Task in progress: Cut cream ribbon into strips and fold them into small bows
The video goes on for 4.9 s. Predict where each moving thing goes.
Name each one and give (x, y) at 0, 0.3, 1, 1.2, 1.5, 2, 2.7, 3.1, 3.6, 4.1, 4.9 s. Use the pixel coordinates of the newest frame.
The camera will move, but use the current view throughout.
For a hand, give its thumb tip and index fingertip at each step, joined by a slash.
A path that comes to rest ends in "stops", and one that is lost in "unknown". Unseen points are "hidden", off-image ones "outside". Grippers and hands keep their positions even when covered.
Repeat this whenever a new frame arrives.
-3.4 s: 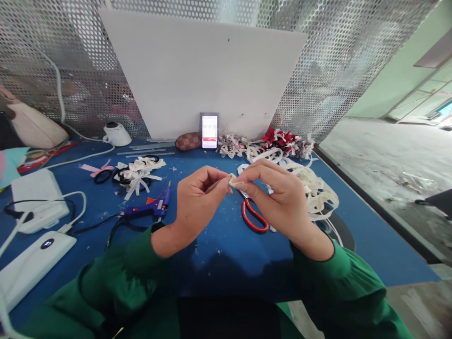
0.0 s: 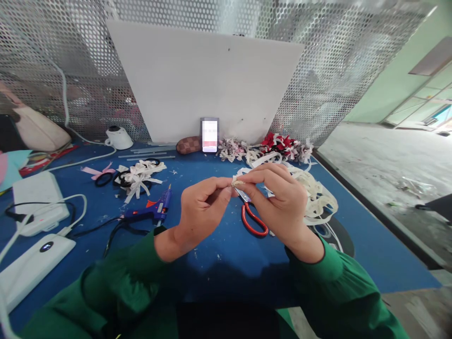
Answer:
cream ribbon strip with folds: (236, 183) (236, 183) (249, 181) (248, 183) (247, 186) (248, 186) (247, 187) (246, 182) (239, 186) (240, 183) (246, 179)
left hand: (231, 189)/(238, 188) (231, 189)/(238, 187) (241, 189)/(240, 186) (242, 189)/(242, 188) (238, 183)/(238, 194) (243, 198)/(232, 193) (239, 188)/(242, 185) (237, 186)/(235, 191) (236, 187)/(241, 189) (236, 188)/(242, 188) (236, 186)/(225, 191)
right hand: (240, 179)/(239, 186) (240, 181)/(240, 187) (255, 177)/(262, 185) (253, 179)/(260, 187) (250, 183)/(258, 189) (252, 180)/(258, 188) (251, 184)/(255, 193) (249, 179)/(256, 188) (241, 184)/(246, 193) (242, 181)/(239, 184) (252, 175)/(256, 183)

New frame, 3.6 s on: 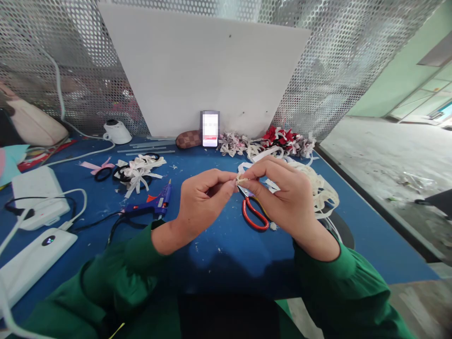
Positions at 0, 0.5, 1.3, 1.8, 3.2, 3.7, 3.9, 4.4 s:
cream ribbon strip with folds: (240, 180) (241, 177) (247, 173) (247, 174) (242, 177) (250, 169) stops
left hand: (236, 181)/(242, 183) (237, 182)/(243, 182) (237, 180)/(226, 185) (236, 176)/(234, 171) (237, 183)/(242, 184) (237, 183)/(230, 182) (239, 184)/(228, 185) (237, 178)/(234, 178)
right hand: (243, 178)/(247, 187) (243, 175)/(240, 178) (253, 168)/(257, 177) (252, 170)/(255, 179) (242, 176)/(241, 178) (257, 164)/(260, 169) (256, 165)/(259, 171) (255, 166)/(259, 173)

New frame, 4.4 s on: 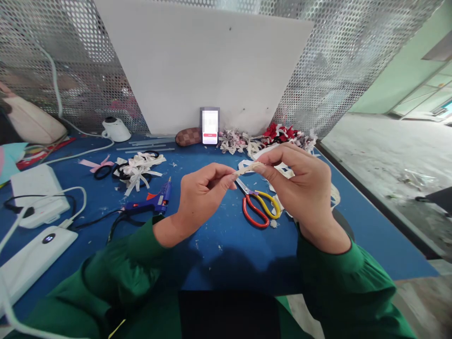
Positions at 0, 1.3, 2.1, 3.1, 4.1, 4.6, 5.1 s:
cream ribbon strip with folds: (249, 169) (240, 174) (251, 165) (250, 166) (247, 169) (249, 166) (239, 177)
left hand: (237, 175)/(234, 176) (234, 181)/(239, 180) (245, 190)/(228, 182) (244, 189)/(234, 172) (233, 173)/(225, 175) (235, 176)/(233, 180) (233, 175)/(231, 180)
right hand: (255, 163)/(259, 170) (239, 174)/(235, 170) (259, 159)/(261, 164) (258, 160)/(259, 167) (253, 164)/(256, 172) (256, 161)/(259, 168) (239, 179)/(246, 187)

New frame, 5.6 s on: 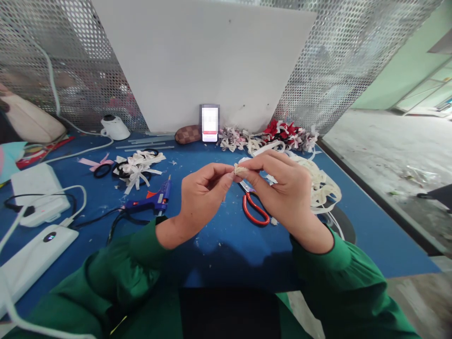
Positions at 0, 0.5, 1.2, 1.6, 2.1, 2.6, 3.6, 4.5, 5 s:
cream ribbon strip with folds: (238, 169) (240, 173) (248, 165) (247, 167) (244, 169) (238, 171) (246, 164) (247, 166) (235, 179)
left hand: (232, 174)/(236, 174) (234, 177)/(237, 179) (242, 185)/(227, 184) (234, 172)/(222, 179) (231, 172)/(230, 178) (234, 173)/(236, 174) (230, 167)/(232, 173) (235, 172)/(226, 170) (231, 171)/(228, 179)
right hand: (242, 168)/(240, 175) (238, 173)/(236, 176) (252, 161)/(255, 166) (252, 163)/(254, 169) (244, 171)/(249, 178) (240, 171)/(241, 179) (249, 162)/(252, 170) (252, 164)/(256, 171) (236, 180)/(241, 188)

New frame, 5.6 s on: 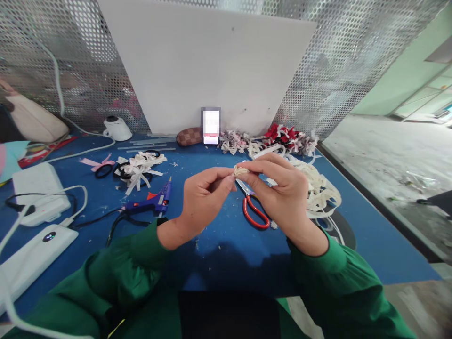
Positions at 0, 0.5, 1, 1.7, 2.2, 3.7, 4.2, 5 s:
cream ribbon strip with folds: (239, 171) (244, 174) (249, 167) (249, 168) (241, 176) (249, 168) (246, 171) (240, 178)
left hand: (234, 177)/(239, 178) (238, 180)/(243, 181) (233, 174)/(230, 174) (238, 177)/(237, 182) (235, 175)/(239, 177) (243, 184)/(229, 181) (238, 173)/(225, 180) (232, 172)/(232, 178)
right hand: (243, 171)/(237, 173) (241, 173)/(246, 177) (252, 166)/(254, 169) (252, 167)/(254, 170) (240, 176)/(246, 182) (251, 166)/(253, 170) (247, 170)/(251, 175) (239, 177)/(244, 183)

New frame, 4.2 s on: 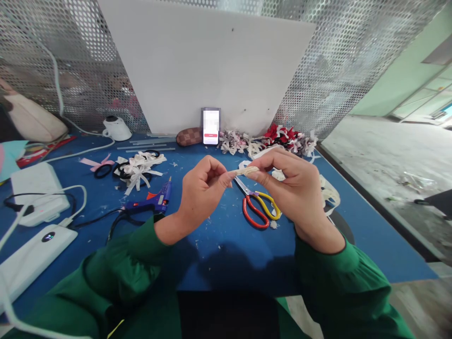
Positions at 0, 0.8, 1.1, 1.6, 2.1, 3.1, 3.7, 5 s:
cream ribbon strip with folds: (246, 170) (240, 178) (240, 174) (240, 172) (243, 173) (250, 166) (249, 170) (241, 173)
left hand: (238, 173)/(226, 179) (233, 172)/(232, 178) (232, 174)/(237, 173) (232, 176)/(238, 173) (234, 178)/(242, 177) (241, 181)/(227, 181) (234, 172)/(224, 180) (231, 177)/(241, 176)
right hand: (247, 170)/(251, 175) (240, 177)/(244, 182) (239, 175)/(239, 179) (243, 172)/(237, 170) (241, 173)/(241, 177) (255, 165)/(255, 170) (253, 168)/(252, 172) (242, 174)/(237, 167)

